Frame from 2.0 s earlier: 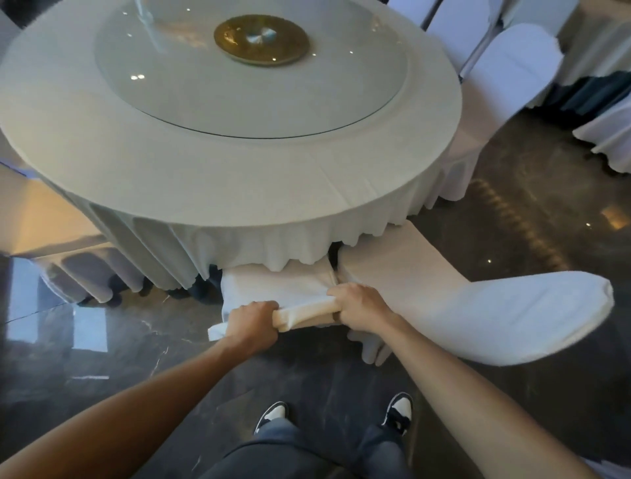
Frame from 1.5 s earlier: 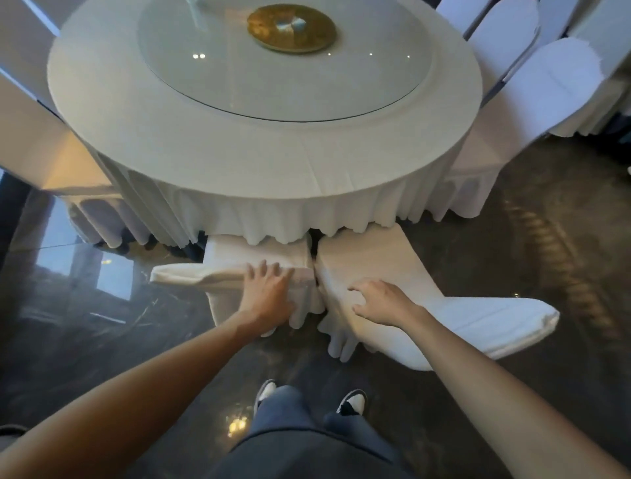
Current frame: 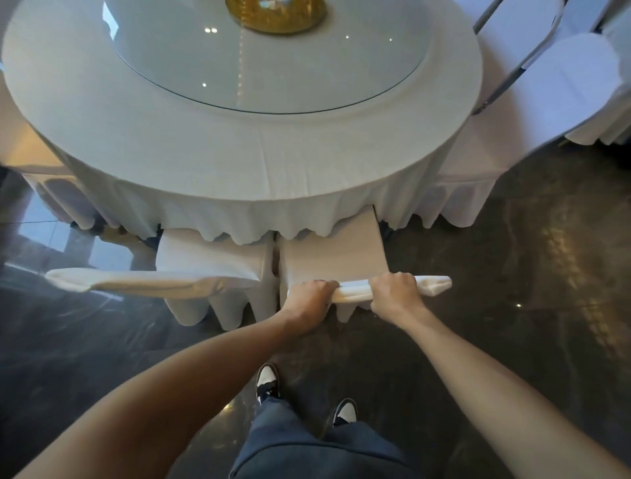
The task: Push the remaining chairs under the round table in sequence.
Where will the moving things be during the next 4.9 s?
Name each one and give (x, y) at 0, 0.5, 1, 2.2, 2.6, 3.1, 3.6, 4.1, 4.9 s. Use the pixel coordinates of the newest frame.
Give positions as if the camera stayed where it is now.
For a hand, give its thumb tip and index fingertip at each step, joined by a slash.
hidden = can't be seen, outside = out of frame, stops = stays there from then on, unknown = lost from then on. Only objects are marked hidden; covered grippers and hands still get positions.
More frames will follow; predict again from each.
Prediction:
white-covered banquet chair: (202, 275) (183, 267) (191, 266) (202, 269) (200, 267) (199, 267) (200, 268) (220, 264) (220, 264)
white-covered banquet chair: (340, 275) (330, 259) (332, 261) (338, 259) (335, 260) (336, 260) (338, 259) (356, 258) (407, 224)
left hand: (324, 301)/(338, 287) (256, 269)/(250, 244) (198, 279)/(201, 276) (224, 275)/(223, 270) (226, 273)/(223, 272) (228, 273)/(224, 270) (240, 275)/(235, 268) (360, 260)/(357, 241) (573, 131)/(556, 120)
right hand: (377, 298)/(376, 288) (341, 271)/(341, 262) (346, 271)/(340, 265) (354, 265)/(357, 260) (346, 269)/(348, 263) (353, 268)/(352, 263) (348, 274)/(344, 265) (440, 261)/(423, 252) (618, 133)/(596, 125)

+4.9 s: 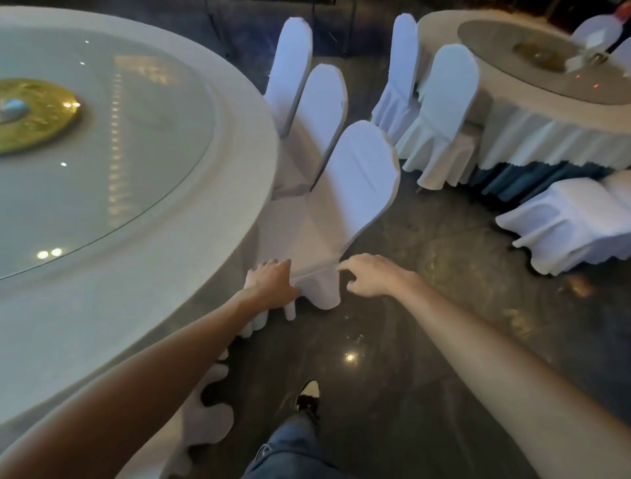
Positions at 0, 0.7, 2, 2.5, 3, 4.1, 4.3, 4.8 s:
white-covered banquet chair: (330, 207) (330, 207) (329, 199) (330, 199) (330, 196) (325, 186) stops
white-covered banquet chair: (308, 138) (308, 138) (318, 127) (316, 128) (315, 129) (312, 118) stops
left hand: (304, 284)/(293, 263) (389, 135)/(365, 116) (367, 130)/(357, 135) (368, 135)/(359, 140) (367, 134)/(356, 139) (337, 69)/(326, 72) (330, 69)/(322, 71) (328, 69)/(318, 70)
right hand: (353, 280)/(338, 264) (405, 135)/(392, 119) (346, 94)/(338, 98) (341, 93)/(339, 95) (337, 92)/(335, 94) (324, 56)/(314, 57) (318, 43)/(308, 44) (310, 36)/(307, 41)

